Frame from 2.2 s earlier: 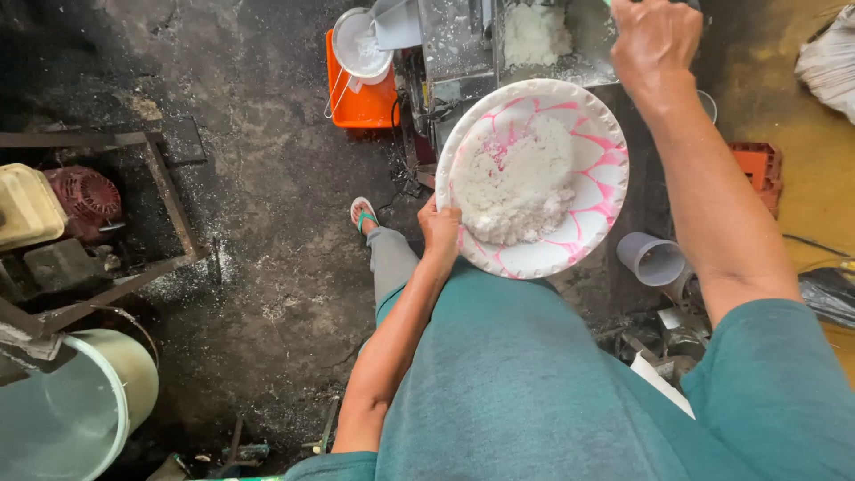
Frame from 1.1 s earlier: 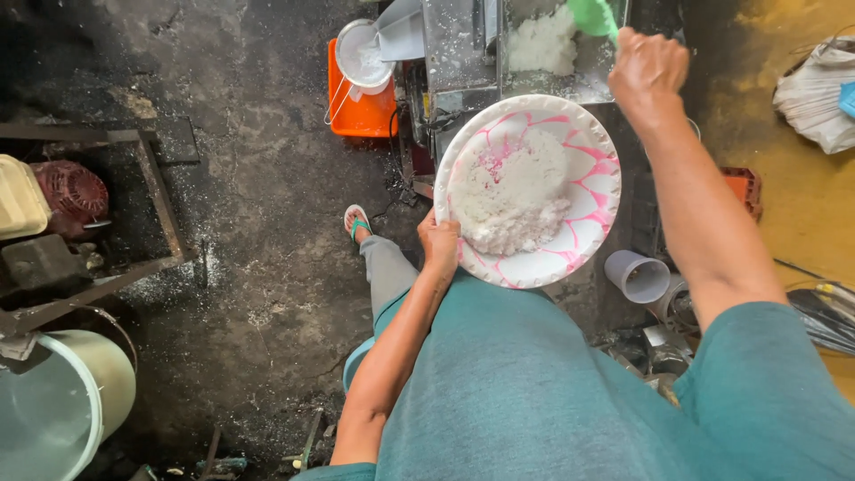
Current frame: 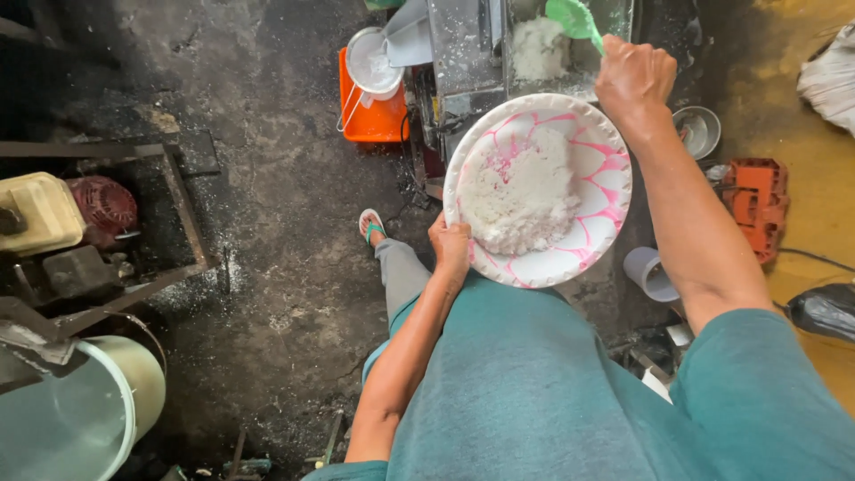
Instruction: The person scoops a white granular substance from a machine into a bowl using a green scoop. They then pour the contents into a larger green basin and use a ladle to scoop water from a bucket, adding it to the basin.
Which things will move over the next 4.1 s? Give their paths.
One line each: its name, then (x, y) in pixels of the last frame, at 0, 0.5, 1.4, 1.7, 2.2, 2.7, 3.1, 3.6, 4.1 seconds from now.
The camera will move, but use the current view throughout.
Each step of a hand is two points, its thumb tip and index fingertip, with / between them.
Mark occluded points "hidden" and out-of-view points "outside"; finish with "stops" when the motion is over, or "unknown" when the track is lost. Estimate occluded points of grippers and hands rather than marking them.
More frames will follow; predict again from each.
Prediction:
white bowl with pink flower pattern: (537, 190) (539, 192) (535, 191) (538, 192) (540, 192) (542, 189) (547, 190) (528, 217) (383, 280)
green plastic scoop: (578, 23) (569, 44) (589, 27) (595, 14) (564, 52) (567, 52) (655, 88) (633, 173) (447, 218)
left hand: (464, 229)/(466, 209) (466, 232)/(466, 219) (464, 229)/(464, 216) (464, 231)/(465, 214) (467, 230)/(466, 220) (473, 234)/(470, 214) (478, 237)/(475, 218) (461, 266)/(458, 239) (352, 331)/(344, 313)
right hand: (611, 60)/(616, 67) (616, 61)/(609, 87) (633, 66)/(607, 62) (642, 47)/(625, 45) (598, 69)/(591, 99) (602, 81)/(581, 75) (665, 136)/(665, 129) (629, 217)/(629, 215) (462, 262)/(466, 252)

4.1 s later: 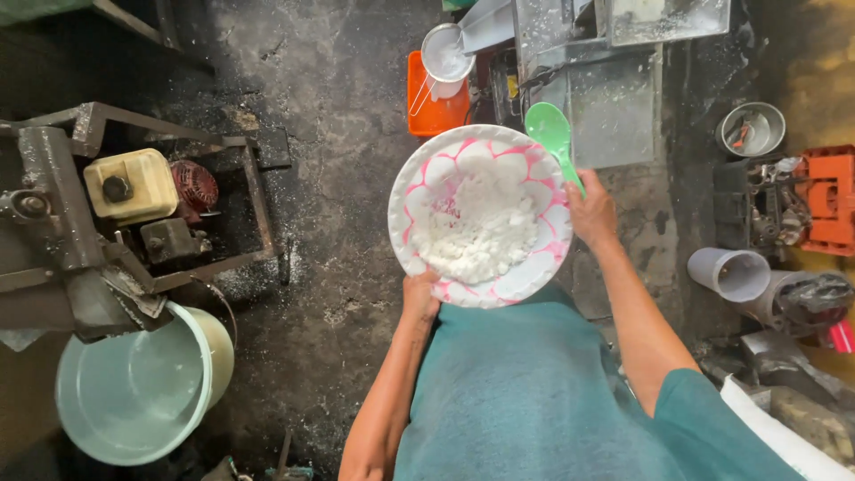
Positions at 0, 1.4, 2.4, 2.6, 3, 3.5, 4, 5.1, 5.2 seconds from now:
white bowl with pink flower pattern: (481, 215) (636, 117) (676, 90) (665, 93) (628, 123) (629, 121) (579, 110) (586, 85) (592, 81)
green plastic scoop: (556, 140) (688, 108) (638, 164) (655, 156) (731, 91) (693, 66) (655, 42) (552, 98) (596, 72)
left hand: (443, 274)/(432, 260) (559, 155)/(551, 127) (629, 75)/(603, 93) (605, 91)/(585, 105) (557, 163)/(553, 152) (555, 158)/(555, 137) (507, 167)/(502, 157) (493, 140)/(498, 108) (493, 135)/(497, 104)
right hand: (571, 182)/(572, 177) (711, 146)/(701, 140) (660, 175)/(646, 161) (672, 168)/(664, 152) (752, 109)/(745, 91) (730, 14)/outside (713, 72)/(698, 55) (580, 138)/(571, 135) (622, 128)/(615, 132)

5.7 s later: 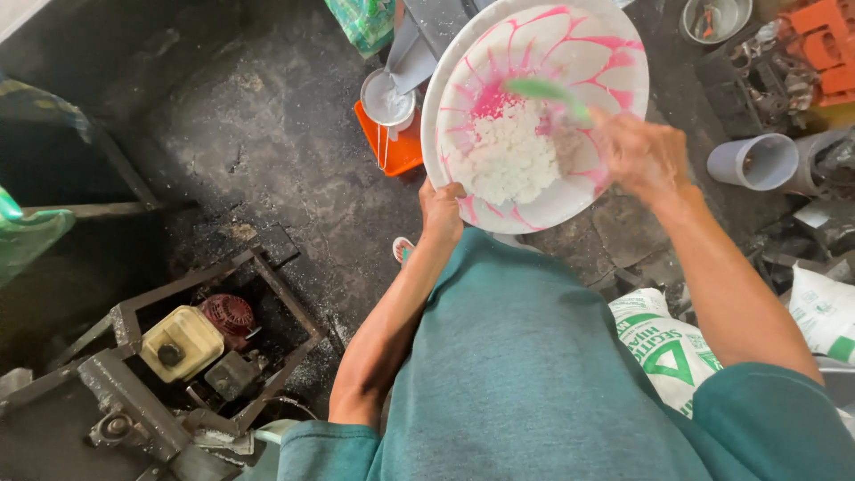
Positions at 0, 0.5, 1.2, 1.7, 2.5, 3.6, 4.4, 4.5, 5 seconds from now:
white bowl with pink flower pattern: (534, 115) (550, 101) (542, 68) (430, 47) (235, 180) (141, 100) outside outside outside
green plastic scoop: (550, 94) (519, 165) (576, 120) outside outside outside outside outside outside
left hand: (468, 199)/(457, 163) (490, 194)/(470, 154) (502, 178)/(471, 136) (446, 159)/(426, 158) (272, 261)/(258, 253) (146, 183)/(146, 183) outside outside outside
right hand: (601, 132)/(591, 123) (547, 203)/(539, 194) (591, 133)/(578, 115) outside (581, 22)/(584, 23) (235, 29)/(249, 38) outside outside outside

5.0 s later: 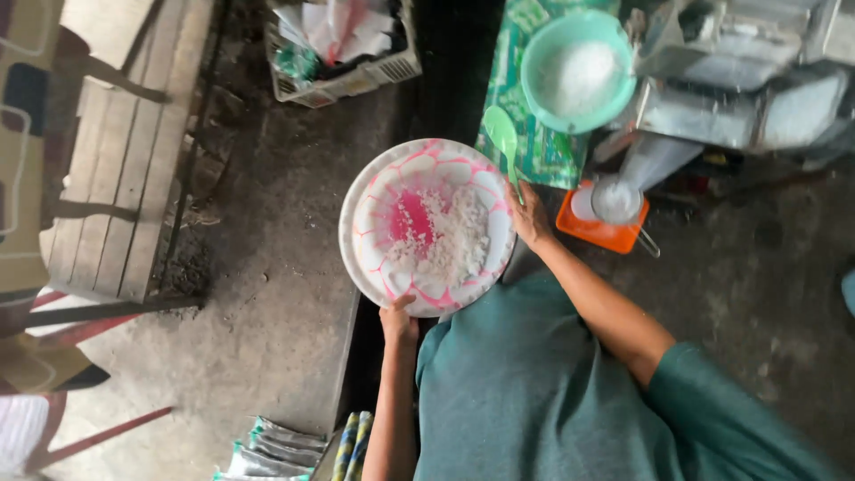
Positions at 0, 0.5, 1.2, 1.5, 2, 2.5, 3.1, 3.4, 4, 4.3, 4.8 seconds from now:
white bowl with pink flower pattern: (429, 227) (453, 228) (348, 267) (355, 273) (370, 260) (379, 237) (394, 233) (393, 234) (430, 171) (463, 110) (478, 80)
green plastic scoop: (505, 143) (570, 193) (592, 275) (580, 241) (588, 260) (580, 252) (585, 252) (586, 247) (614, 168) (618, 111) (608, 116)
left hand: (418, 290)/(398, 281) (422, 284)/(407, 269) (366, 315)/(362, 317) (377, 315)/(374, 318) (395, 335)/(389, 318) (392, 297)/(379, 299) (404, 293)/(390, 297) (403, 291)/(389, 295) (439, 219)/(415, 226) (472, 151)/(442, 161) (476, 120)/(452, 122)
right hand: (507, 180)/(508, 182) (562, 227)/(551, 228) (587, 299)/(579, 306) (583, 268)/(575, 270) (589, 285)/(584, 299) (584, 276)/(577, 290) (589, 279)/(581, 292) (590, 276)/(584, 280) (607, 202)/(611, 190) (613, 135)/(621, 132) (596, 134)/(605, 125)

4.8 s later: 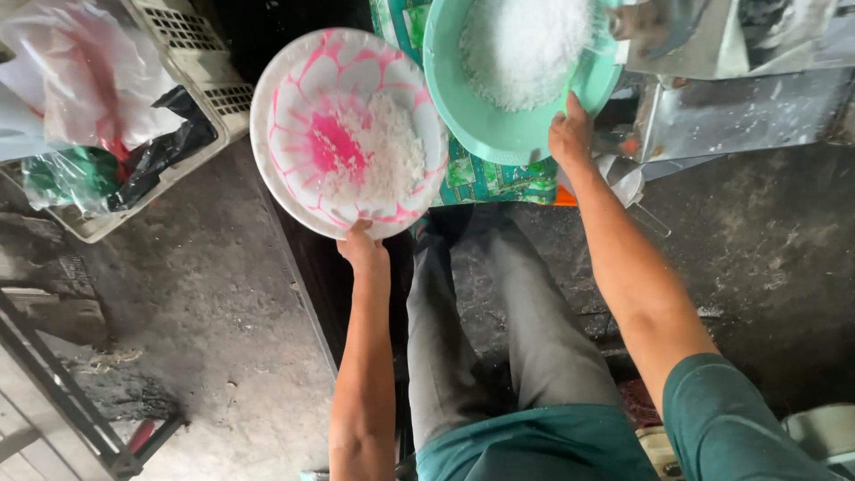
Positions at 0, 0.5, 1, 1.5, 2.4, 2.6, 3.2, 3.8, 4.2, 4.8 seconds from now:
white bowl with pink flower pattern: (349, 134) (348, 99) (349, 86) (333, 117) (578, 333) (751, 371) outside outside outside outside
green plastic scoop: (573, 73) (564, 35) (588, 16) (557, 86) (714, 350) outside outside outside hidden outside
left hand: (373, 219)/(341, 215) (364, 193)/(339, 180) (366, 183)/(339, 168) (364, 206)/(333, 203) (549, 441)/(502, 392) (683, 478)/(632, 421) outside outside outside outside
right hand: (559, 109)/(571, 88) (557, 80)/(566, 58) (574, 86)/(588, 37) (573, 147)/(575, 116) (723, 396)/(719, 373) outside outside outside unknown

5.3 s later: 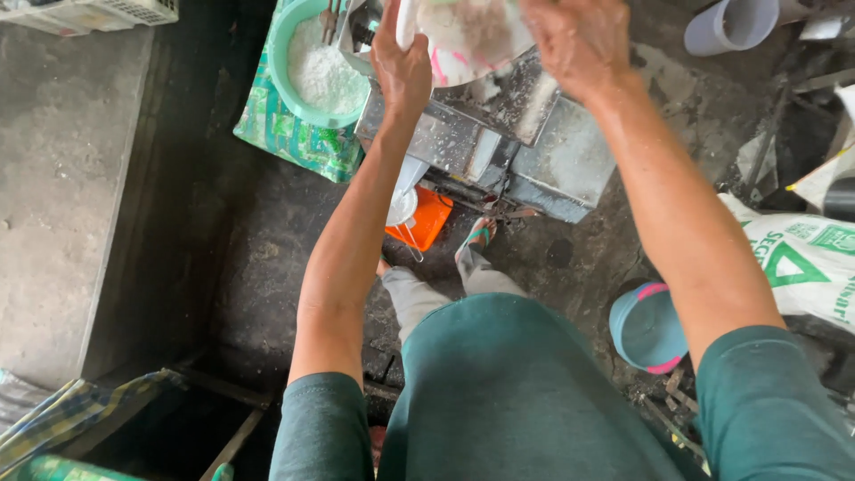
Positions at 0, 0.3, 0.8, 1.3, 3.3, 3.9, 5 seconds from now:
white bowl with pink flower pattern: (470, 27) (493, 16) (516, 14) (514, 15) (513, 22) (289, 120) (292, 320)
green plastic scoop: (488, 5) (481, 10) (509, 54) hidden (561, 24) (506, 91) (521, 57)
left hand: (416, 37)/outside (431, 47)/outside (440, 53)/outside (436, 26)/outside (447, 9)/outside (288, 217)/(261, 222) (313, 380)/(294, 383)
right hand: (544, 8)/(540, 38) (527, 41)/(504, 15) (557, 84)/(533, 58) (637, 44)/(623, 47) (611, 77)/(591, 59) (534, 115)/(537, 121) (551, 95)/(543, 72)

